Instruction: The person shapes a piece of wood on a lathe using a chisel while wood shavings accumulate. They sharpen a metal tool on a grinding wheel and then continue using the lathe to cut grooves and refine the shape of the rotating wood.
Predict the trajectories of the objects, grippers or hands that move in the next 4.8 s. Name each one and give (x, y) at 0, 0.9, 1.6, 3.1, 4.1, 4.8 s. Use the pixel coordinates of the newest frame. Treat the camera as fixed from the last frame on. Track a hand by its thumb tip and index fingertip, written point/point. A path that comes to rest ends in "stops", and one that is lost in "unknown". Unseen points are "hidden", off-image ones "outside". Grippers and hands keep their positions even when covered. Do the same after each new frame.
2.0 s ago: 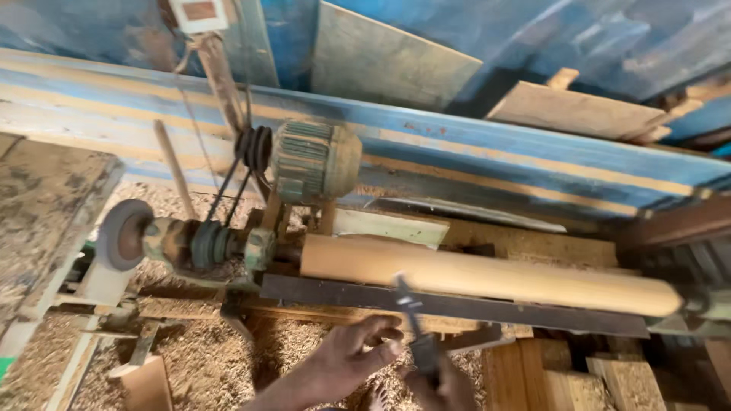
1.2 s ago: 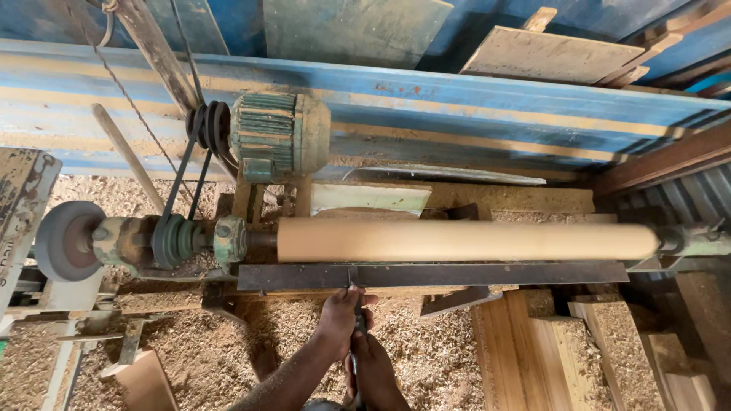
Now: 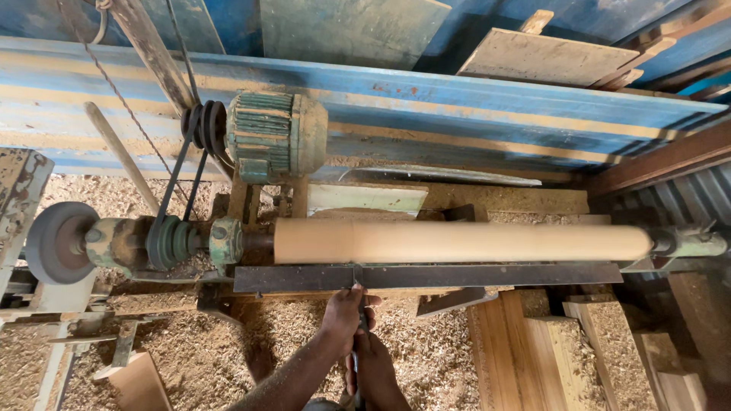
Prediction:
right hand: (359, 329)/(346, 350) (357, 330)/(349, 353) (354, 327)/(343, 351) (370, 329)/(354, 344) (367, 320)/(359, 344) (370, 321)/(363, 346)

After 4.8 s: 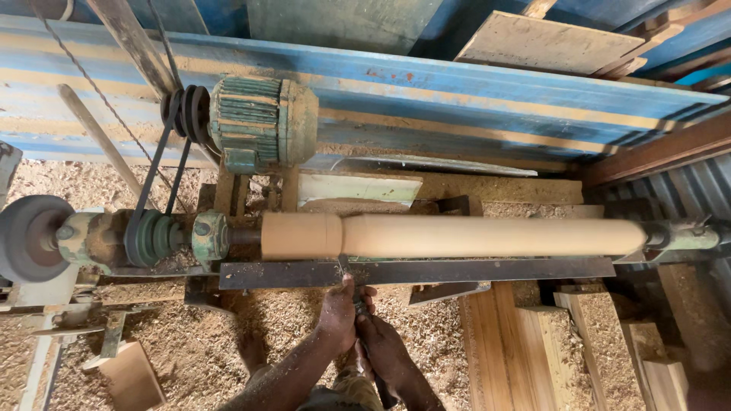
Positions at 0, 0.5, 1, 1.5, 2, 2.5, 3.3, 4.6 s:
metal turning chisel: (361, 312) (365, 318) (371, 321) (369, 313) (376, 320) (375, 316) stops
left hand: (346, 274)/(369, 294) (361, 281)/(375, 291) (366, 276)/(381, 287) (357, 276)/(372, 289) (372, 281)/(386, 292) (368, 276)/(381, 292) (362, 279)/(377, 287) (360, 275)/(378, 292)
right hand: (363, 316)/(356, 341) (366, 320)/(347, 338) (373, 315)/(361, 343) (370, 316)/(363, 342) (377, 318)/(358, 337) (377, 318)/(366, 342) (380, 314)/(363, 333) (372, 311)/(365, 343)

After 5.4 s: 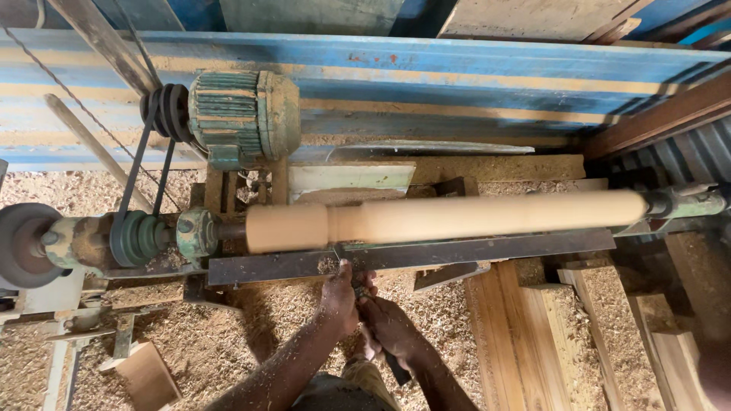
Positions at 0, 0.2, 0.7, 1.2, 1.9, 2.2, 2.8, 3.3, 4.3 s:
left hand: (347, 263)/(365, 275) (356, 269)/(372, 277) (365, 268)/(378, 280) (363, 266)/(374, 282) (359, 266)/(373, 281) (355, 268)/(369, 281) (347, 267)/(365, 283) (341, 267)/(365, 283) (338, 267)/(362, 282)

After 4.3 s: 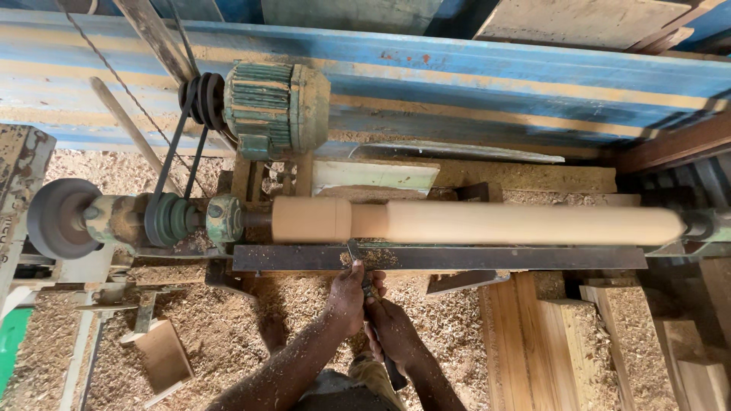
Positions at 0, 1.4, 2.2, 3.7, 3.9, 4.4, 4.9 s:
metal turning chisel: (371, 299) (378, 304) (403, 299) (380, 299) stops
left hand: (356, 260)/(379, 277) (379, 265)/(389, 278) (387, 262)/(405, 276) (366, 260)/(389, 276) (367, 259)/(390, 275) (372, 261)/(393, 277) (370, 260)/(386, 276)
right hand: (370, 299)/(366, 324) (377, 303)/(362, 322) (405, 296)/(402, 322) (378, 294)/(377, 322) stops

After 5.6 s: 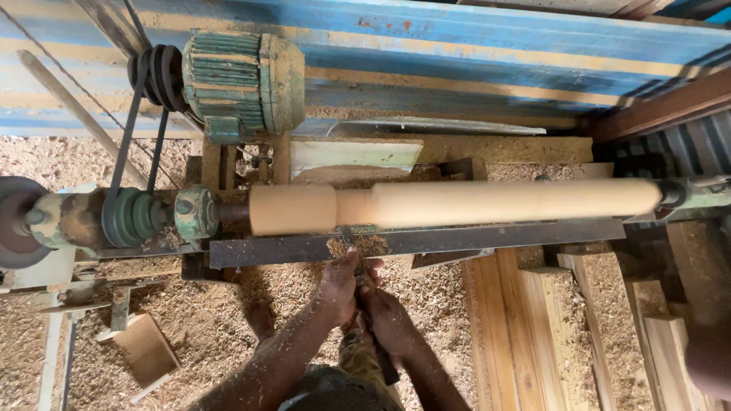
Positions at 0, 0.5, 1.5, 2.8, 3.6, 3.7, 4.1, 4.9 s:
metal turning chisel: (365, 288) (371, 288) (470, 319) (569, 267) (554, 261) (552, 260) (544, 265) (558, 265)
left hand: (353, 250)/(373, 264) (363, 248)/(378, 265) (434, 266)/(439, 275) (559, 229)/(569, 243) (530, 228)/(551, 243) (529, 229)/(549, 242) (518, 230)/(540, 243) (548, 229)/(558, 241)
right hand: (368, 290)/(359, 315) (374, 287)/(362, 314) (471, 352)/(477, 345) (576, 266)/(565, 283) (566, 261)/(561, 285) (566, 261)/(559, 283) (553, 263)/(552, 284) (570, 264)/(555, 284)

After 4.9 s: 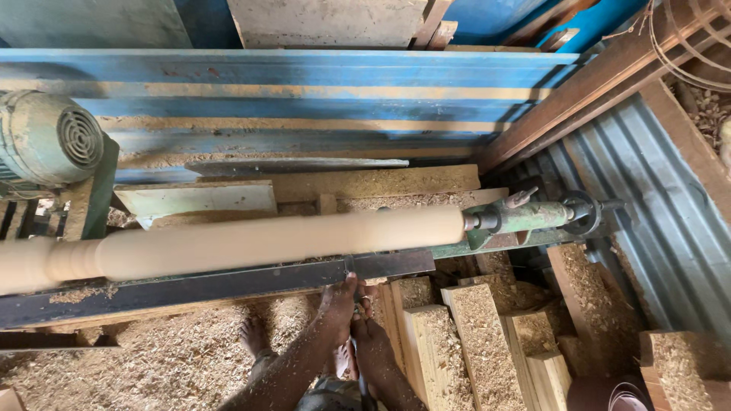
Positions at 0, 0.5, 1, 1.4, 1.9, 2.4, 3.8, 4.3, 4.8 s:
metal turning chisel: (355, 315) (353, 318) (365, 305) (346, 321) (350, 313) (346, 318) (349, 309) (345, 314) (339, 312)
tailstock handwheel: (580, 212) (580, 212) (610, 217) (553, 193) stops
left hand: (351, 275)/(364, 287) (346, 277)/(360, 290) (362, 295)/(370, 297) (346, 288)/(359, 294) (340, 272)/(358, 284) (344, 271)/(358, 288) (344, 265)/(358, 282) (336, 268)/(354, 290) (330, 269)/(347, 286)
right hand: (359, 314)/(348, 336) (375, 313)/(365, 331) (608, 176)/(615, 181) (544, 197)/(544, 202) (353, 328)/(345, 344) (342, 330)/(330, 344) (345, 316)/(336, 337) (341, 320)/(331, 339) (335, 319)/(326, 337)

